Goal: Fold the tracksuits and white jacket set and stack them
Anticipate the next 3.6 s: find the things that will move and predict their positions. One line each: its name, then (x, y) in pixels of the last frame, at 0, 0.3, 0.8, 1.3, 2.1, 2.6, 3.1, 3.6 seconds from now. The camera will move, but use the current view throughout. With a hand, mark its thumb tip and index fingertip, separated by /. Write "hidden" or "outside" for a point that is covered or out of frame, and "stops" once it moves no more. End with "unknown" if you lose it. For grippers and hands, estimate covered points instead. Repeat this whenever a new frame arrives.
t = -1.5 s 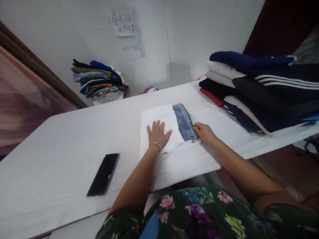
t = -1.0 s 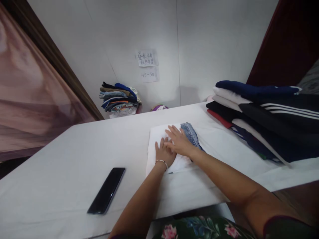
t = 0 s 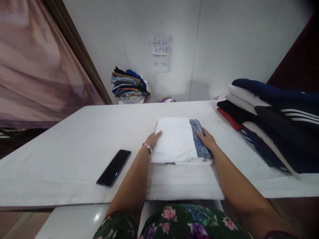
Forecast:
white jacket with denim trim: (181, 139) (181, 140) (182, 141) (182, 143) (183, 143) (186, 142) stops
right hand: (197, 132)/(202, 128) (198, 134)/(205, 129) (199, 134)/(206, 131) (205, 135)/(204, 128) (188, 127)/(191, 124) (188, 127)/(191, 124) (196, 139)/(197, 130) (205, 141)/(206, 132)

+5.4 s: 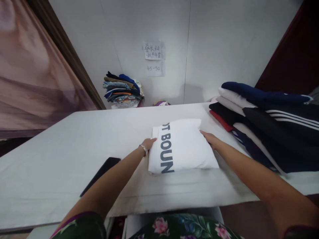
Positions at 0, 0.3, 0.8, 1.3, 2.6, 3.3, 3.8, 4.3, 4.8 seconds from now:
left hand: (158, 135)/(157, 138) (165, 133)/(160, 128) (174, 146)/(168, 136) (173, 145)/(169, 136) (151, 169)/(165, 158) (158, 128)/(157, 127) (158, 125)/(157, 124) (179, 146)/(176, 136) (179, 146)/(177, 137)
right hand: (199, 129)/(197, 135) (194, 129)/(196, 125) (183, 137)/(184, 131) (202, 161)/(199, 144) (210, 166)/(192, 157) (182, 149)/(182, 140) (182, 148)/(181, 139) (191, 122)/(193, 121) (187, 126)/(188, 121)

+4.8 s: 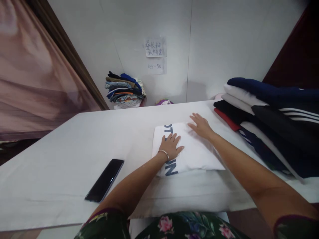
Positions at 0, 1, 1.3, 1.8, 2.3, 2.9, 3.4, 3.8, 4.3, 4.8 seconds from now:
white jacket with denim trim: (186, 149) (186, 148) (185, 147) (185, 148) (184, 145) (183, 141) (183, 126) (182, 149) stops
left hand: (183, 147)/(180, 137) (154, 158)/(159, 147) (156, 155)/(162, 147) (156, 158)/(162, 149) (157, 147)/(162, 144) (155, 137)/(159, 134) (150, 103)/(150, 110) (162, 128)/(158, 132) (178, 146)/(172, 136) unknown
right hand: (190, 126)/(191, 120) (213, 160)/(208, 147) (212, 156)/(203, 147) (213, 160)/(205, 150) (214, 161)/(204, 148) (213, 167)/(208, 147) (225, 105)/(219, 110) (196, 125)/(198, 130) (198, 132)/(199, 127) (198, 151)/(198, 136)

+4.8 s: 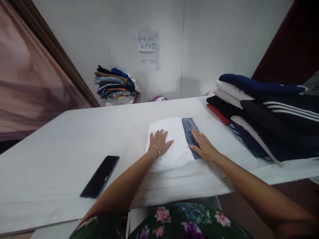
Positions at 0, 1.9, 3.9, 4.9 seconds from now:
right hand: (192, 144)/(192, 130) (179, 133)/(181, 125) (198, 137)/(203, 132) (193, 134)/(193, 128)

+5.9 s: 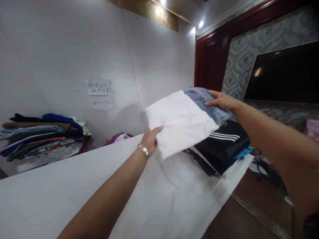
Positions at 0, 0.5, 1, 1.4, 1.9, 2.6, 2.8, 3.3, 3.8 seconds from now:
white jacket with denim trim: (187, 121) (209, 119) (209, 121) (189, 125) stops
black smartphone: outside outside outside outside outside outside (124, 189) (143, 173) (137, 181)
left hand: (164, 127)/(163, 122) (201, 126)/(191, 122) (196, 155)/(193, 150) (159, 226)/(160, 219) outside outside (119, 196)/(117, 196) (142, 179)/(138, 175) (129, 176)/(143, 175)
right hand: (204, 102)/(201, 91) (195, 116)/(196, 115) (193, 119)/(195, 116) (158, 198)/(150, 192) outside (121, 232)/(118, 226) (137, 190)/(136, 181) (142, 180)/(143, 165) (137, 191)/(138, 172)

